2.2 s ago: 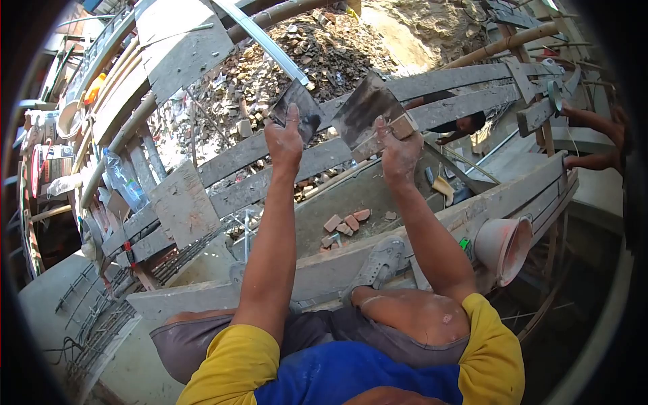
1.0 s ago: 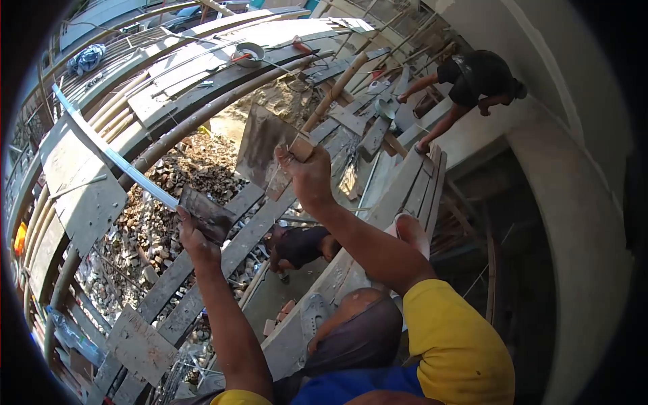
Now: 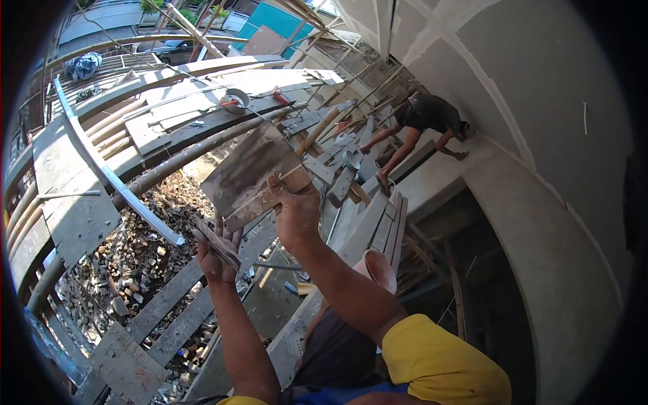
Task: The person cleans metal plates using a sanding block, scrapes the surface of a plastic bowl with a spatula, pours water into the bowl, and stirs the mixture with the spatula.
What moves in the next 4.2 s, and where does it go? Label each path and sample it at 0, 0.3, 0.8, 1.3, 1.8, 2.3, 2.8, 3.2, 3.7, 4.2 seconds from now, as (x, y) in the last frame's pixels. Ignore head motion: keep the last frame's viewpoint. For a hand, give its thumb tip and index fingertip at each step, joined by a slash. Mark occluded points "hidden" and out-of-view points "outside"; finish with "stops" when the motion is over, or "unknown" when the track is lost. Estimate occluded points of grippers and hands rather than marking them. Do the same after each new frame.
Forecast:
small metal plate: (217, 243) (237, 246) (239, 236) (220, 217) (245, 190) (333, 240) (321, 320) (328, 328) (332, 293) (322, 263)
large metal plate with wooden grip: (253, 177) (262, 176) (259, 179) (215, 170) (212, 165) (178, 183) (193, 252) (251, 255) (304, 293) (307, 282)
left hand: (195, 231)/(205, 211) (208, 229)/(225, 207) (213, 220)/(227, 206) (195, 218)/(210, 204) (186, 217)/(192, 198) (163, 222)/(141, 225) (173, 229)/(179, 224) (241, 227)/(236, 221) (318, 269)/(309, 274) (315, 259)/(308, 266)
right hand: (269, 180)/(276, 167) (279, 176)/(286, 164) (276, 183)/(275, 184) (257, 210)/(242, 228) (262, 200)/(255, 194) (344, 230)/(343, 230) (321, 307)/(323, 311) (328, 313)/(331, 319) (343, 292)/(340, 295) (377, 264)/(377, 261)

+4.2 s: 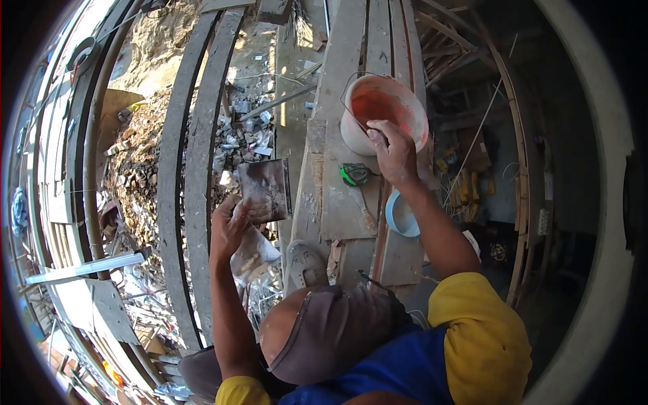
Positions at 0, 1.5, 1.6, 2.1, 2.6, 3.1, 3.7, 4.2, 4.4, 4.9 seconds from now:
small metal plate: (264, 190) (110, 179) (92, 178) (32, 240) (28, 271) (38, 241) (239, 205) (305, 210) (324, 227) (334, 224)
large metal plate with wooden grip: (254, 254) (152, 261) (136, 264) (92, 290) (79, 299) (98, 295) (285, 265) (352, 236) (355, 232) (347, 233)
clear plastic cup: (377, 132) (393, 104) (403, 109) (446, 200) (436, 209) (403, 120) (385, 119) stops
wooden-handled spatula: (366, 212) (366, 212) (366, 212) (366, 212) (366, 212) (366, 212) (366, 212) (366, 212) (366, 212) (361, 199)
left hand: (247, 200)/(246, 214) (94, 226)/(99, 205) (78, 231)/(82, 209) (42, 286)/(33, 268) (37, 307)/(33, 294) (44, 288)/(38, 268) (233, 230)/(237, 224) (292, 223)/(293, 225) (311, 235)/(309, 238) (320, 240)/(317, 233)
right hand: (370, 137)/(370, 128) (405, 114)/(404, 114) (417, 119)/(417, 119) (451, 217)/(454, 217) (442, 227)/(444, 227) (411, 137)/(412, 136) (299, 270)/(299, 252) (349, 229)/(355, 218) (365, 209)/(369, 209) (363, 206)/(368, 205)

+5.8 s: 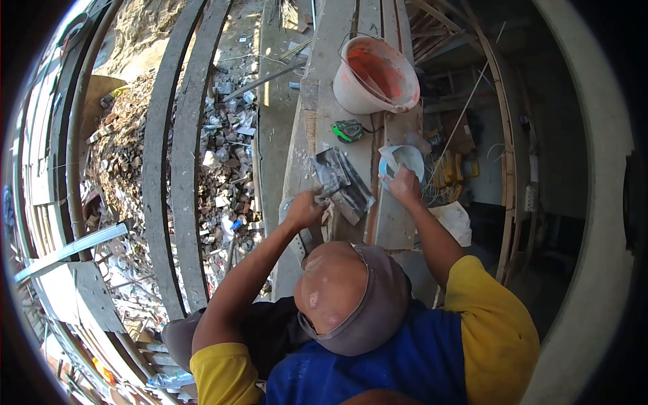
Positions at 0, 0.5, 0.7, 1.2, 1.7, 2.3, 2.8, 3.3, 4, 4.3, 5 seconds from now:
light blue plastic bowl: (403, 166) (357, 132) (231, 98) (67, 202) (71, 261) (69, 278) (65, 276) (58, 302) (57, 300) (56, 304) (59, 274)
wooden-handled spatula: (391, 162) (379, 114) (304, 33) (128, 81) (141, 110) (124, 139) (135, 187) (127, 179) (115, 173) (110, 161) (106, 145)
left hand: (329, 202)/(319, 187) (312, 199)/(283, 151) (269, 212)/(183, 156) (57, 275)/(69, 236) (76, 328)/(67, 276) (104, 368)/(68, 291) (105, 364)/(68, 293) (112, 386)/(61, 312) (111, 387)/(60, 310) (111, 386)/(62, 313) (88, 346)/(63, 293)
right hand: (384, 176)/(396, 173) (344, 148)/(359, 154) (178, 119)/(204, 144) (49, 329)/(47, 277) (113, 274)/(69, 258) (117, 291)/(87, 263) (133, 324)/(110, 298) (119, 306)/(98, 281) (113, 321)/(83, 301) (118, 318)/(92, 288) (101, 295)/(62, 273)

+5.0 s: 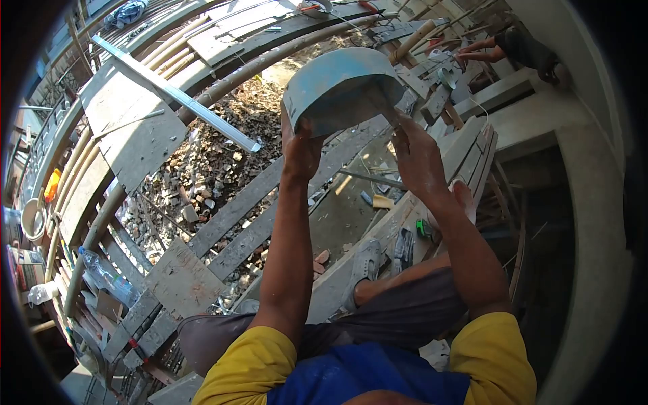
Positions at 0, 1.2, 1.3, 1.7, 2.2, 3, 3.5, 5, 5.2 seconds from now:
light blue plastic bowl: (343, 92) (335, 84) (350, 89) (297, 74) (290, 64) (318, 65) (289, 72) (361, 95) (360, 96)
wooden-handled spatula: (387, 109) (385, 105) (376, 118) (353, 121) (337, 126) (371, 99) (385, 90) (376, 95) (370, 95)
left hand: (309, 117)/(312, 92) (288, 141)/(289, 87) (302, 143)/(297, 88) (265, 125)/(274, 86) (258, 120)/(254, 85) (296, 144)/(270, 76) (239, 110)/(251, 89) (358, 134)/(333, 110) (361, 138)/(334, 111)
right hand: (396, 136)/(398, 107) (386, 137)/(389, 108) (380, 141)/(383, 120) (363, 158)/(356, 134) (365, 162)/(347, 138) (377, 140)/(374, 115) (394, 128)/(394, 107) (390, 116)/(380, 109) (391, 110)/(379, 103)

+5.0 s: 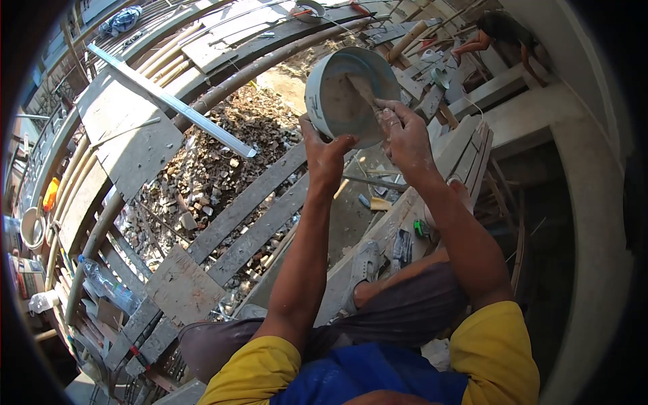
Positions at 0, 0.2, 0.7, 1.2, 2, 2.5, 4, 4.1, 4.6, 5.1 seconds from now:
light blue plastic bowl: (352, 97) (352, 98) (325, 89) (381, 89) (325, 78) (329, 81) (325, 80) (315, 77) (313, 75) (324, 78)
wooden-handled spatula: (368, 97) (361, 97) (387, 86) (420, 106) (330, 133) (335, 141) (330, 135) (323, 120) (325, 138) (328, 137)
left hand: (351, 136)/(325, 113) (354, 140)/(326, 114) (320, 123)/(297, 100) (355, 117)/(311, 85) (314, 128)/(292, 94) (321, 130)/(300, 94) (311, 126)/(296, 92) (307, 125)/(291, 92) (303, 123)/(290, 90) (317, 126)/(286, 87)
right hand: (381, 117)/(372, 110) (383, 111)/(371, 104) (401, 105)/(410, 94) (411, 97)/(411, 108) (351, 156)/(337, 127) (352, 154)/(342, 132) (351, 149)/(338, 128) (352, 150)/(341, 131) (348, 152)/(340, 137) (344, 146)/(336, 124)

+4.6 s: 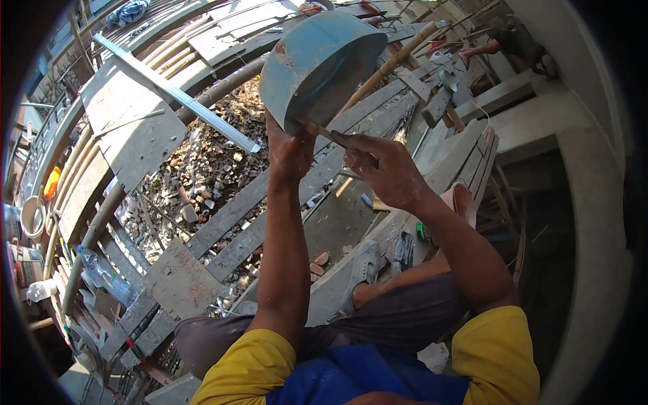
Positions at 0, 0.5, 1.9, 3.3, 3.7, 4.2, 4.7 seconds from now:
light blue plastic bowl: (322, 72) (334, 75) (352, 80) (328, 89) (322, 82) (322, 81) (314, 79)
wooden-handled spatula: (332, 137) (335, 136) (375, 107) (372, 109) (339, 130) (335, 132) (353, 106)
left hand: (310, 120)/(297, 86) (325, 125)/(294, 82) (335, 129)/(305, 83) (303, 116)/(284, 93) (306, 109)/(274, 94) (309, 108)/(271, 97) (297, 105)/(265, 95)
right hand: (355, 153)/(347, 136) (351, 146)/(343, 123) (384, 123)/(376, 123) (377, 137)/(383, 123) (357, 153)/(354, 130) (354, 153)/(352, 127) (366, 134)/(369, 113)

